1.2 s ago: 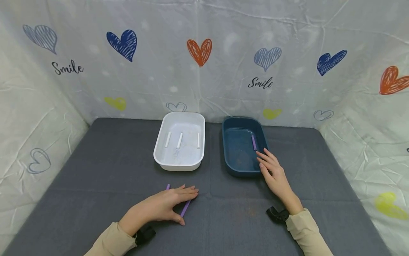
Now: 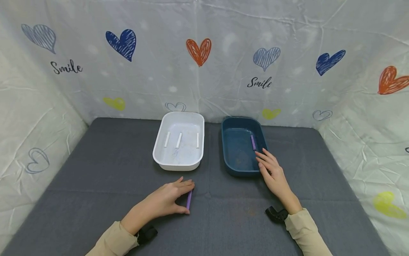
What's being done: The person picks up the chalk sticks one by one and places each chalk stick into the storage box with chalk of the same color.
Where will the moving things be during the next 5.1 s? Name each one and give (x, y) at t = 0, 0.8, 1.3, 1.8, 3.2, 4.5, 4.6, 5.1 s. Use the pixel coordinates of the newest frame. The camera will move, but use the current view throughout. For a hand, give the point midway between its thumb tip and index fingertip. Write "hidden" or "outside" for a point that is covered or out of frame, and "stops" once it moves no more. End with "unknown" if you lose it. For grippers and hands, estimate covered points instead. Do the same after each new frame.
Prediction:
purple chalk stick: (189, 200) (196, 194) (202, 188) (208, 183) (223, 168) (239, 150) (239, 149) (240, 145)
left hand: (181, 196) (188, 190) (193, 185) (199, 180) (214, 166) (229, 149) (229, 149) (229, 143)

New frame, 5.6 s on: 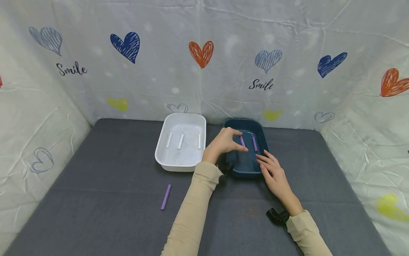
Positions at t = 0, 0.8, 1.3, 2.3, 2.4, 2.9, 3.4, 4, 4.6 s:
left hand: (232, 140) (235, 138) (235, 139) (234, 149) (233, 149) (233, 147) (234, 146) (236, 144) (237, 141)

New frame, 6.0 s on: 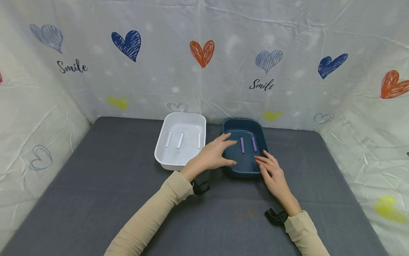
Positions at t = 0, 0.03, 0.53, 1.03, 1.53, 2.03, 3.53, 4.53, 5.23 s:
left hand: (223, 151) (222, 151) (207, 152) (191, 156) (175, 166) (164, 184) unknown

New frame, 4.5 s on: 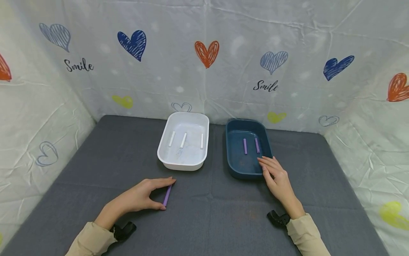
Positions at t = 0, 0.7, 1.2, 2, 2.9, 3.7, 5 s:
purple chalk stick: (167, 196) (174, 196) (178, 194) (189, 191) (204, 184) (211, 177) (230, 153)
left hand: (162, 191) (167, 191) (171, 190) (182, 186) (195, 180) (203, 174) (220, 150)

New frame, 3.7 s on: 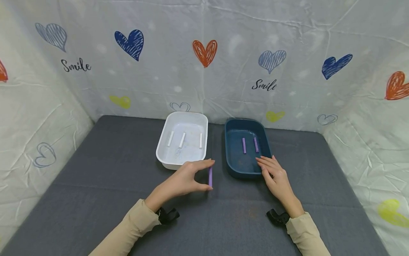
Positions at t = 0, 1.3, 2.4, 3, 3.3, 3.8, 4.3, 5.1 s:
purple chalk stick: (210, 177) (229, 152) (238, 136) (236, 140) hidden hidden hidden hidden
left hand: (201, 174) (219, 150) (228, 134) (227, 138) (227, 139) (224, 143) stops

